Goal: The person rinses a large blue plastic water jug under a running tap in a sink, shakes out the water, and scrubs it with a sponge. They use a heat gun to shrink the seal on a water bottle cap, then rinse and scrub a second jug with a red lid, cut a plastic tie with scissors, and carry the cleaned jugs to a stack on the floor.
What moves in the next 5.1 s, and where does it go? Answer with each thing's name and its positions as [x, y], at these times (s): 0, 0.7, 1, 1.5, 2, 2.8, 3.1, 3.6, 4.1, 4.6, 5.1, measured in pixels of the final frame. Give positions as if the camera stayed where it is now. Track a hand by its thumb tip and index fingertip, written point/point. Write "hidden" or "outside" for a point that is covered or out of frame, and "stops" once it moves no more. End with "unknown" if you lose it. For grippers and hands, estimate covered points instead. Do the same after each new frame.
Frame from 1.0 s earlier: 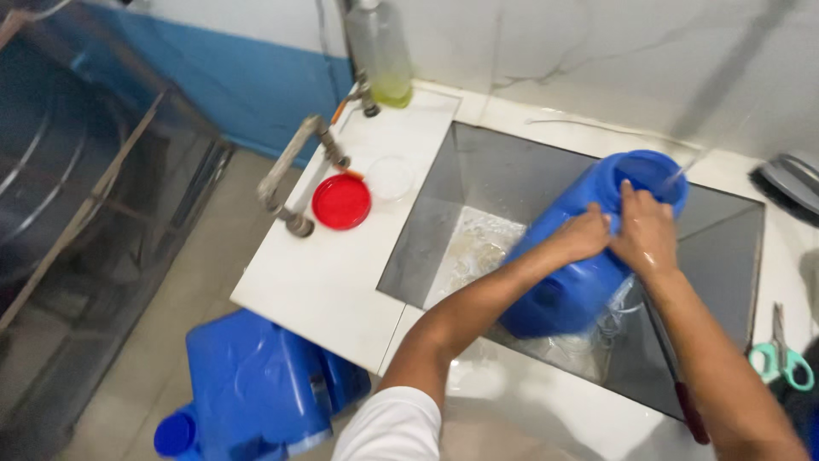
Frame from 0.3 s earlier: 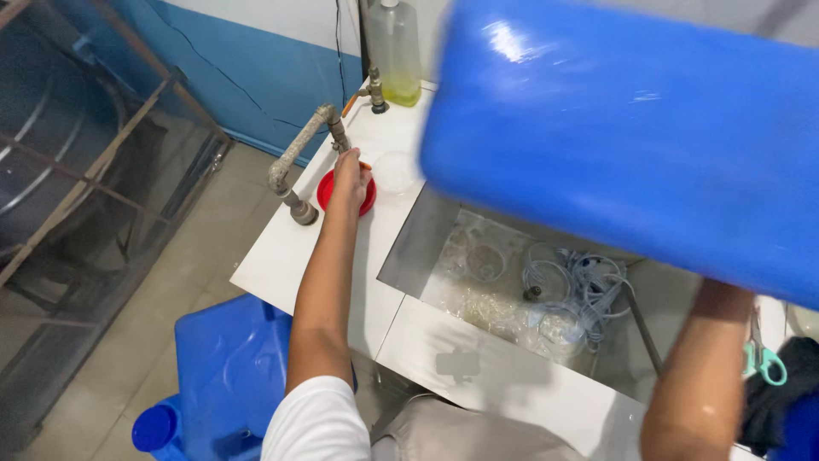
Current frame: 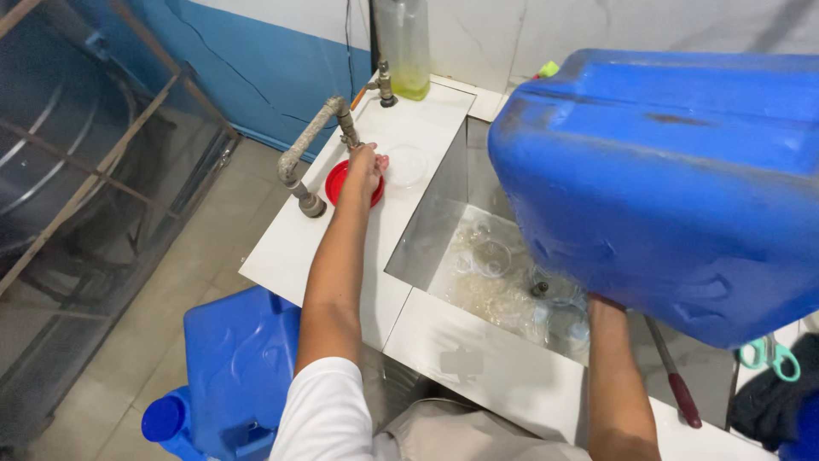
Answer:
large blue plastic water jug: [665, 186] [669, 212] [682, 230] [686, 243] [692, 239] [686, 217] [586, 243] [612, 318] [608, 332] [598, 302] [568, 279]
round red lid: [353, 184] [353, 184] [353, 184] [353, 184] [353, 184] [353, 184] [355, 187] [519, 157] [683, 170] [671, 226] [650, 278]
orange tap valve lever: [376, 156] [342, 123] [341, 127] [339, 130] [358, 155] [365, 158] stops
left hand: [375, 132]/[376, 133] [346, 117]/[338, 100] [348, 122]/[334, 102] [348, 129]/[334, 109] [381, 168]/[369, 147] [454, 194]/[452, 167] [378, 202]/[364, 188] [505, 192]/[513, 184] [636, 202]/[643, 194] [573, 298]/[579, 290] [563, 268]/[558, 256]
right hand: [627, 205]/[603, 197] [619, 225]/[600, 220] [619, 230]/[602, 224] [621, 233]/[608, 228] [624, 226]/[612, 223] [722, 227]/[713, 223] [709, 251]/[722, 250] [623, 327]/[641, 298] [654, 211]/[653, 187] [666, 195]/[679, 183] [624, 258]/[633, 226]

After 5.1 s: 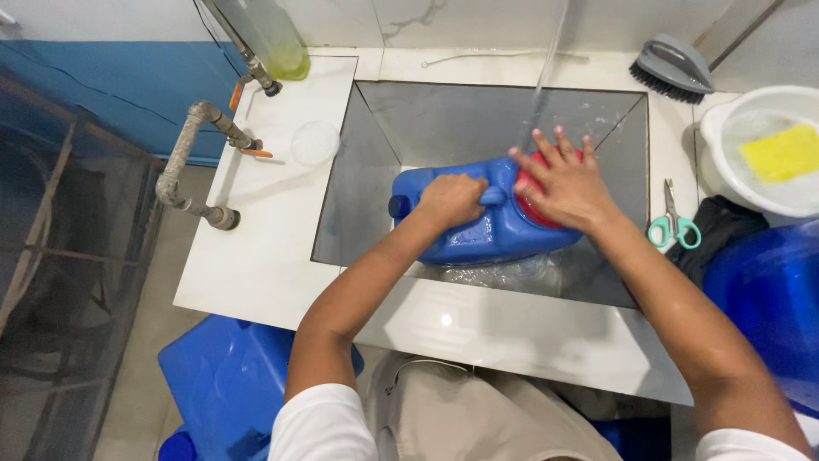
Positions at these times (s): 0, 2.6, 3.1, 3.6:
large blue plastic water jug: [486, 213] outside outside outside
round red lid: [548, 190] outside outside outside
left hand: [482, 204]/[476, 193] outside outside [278, 426]/[282, 415]

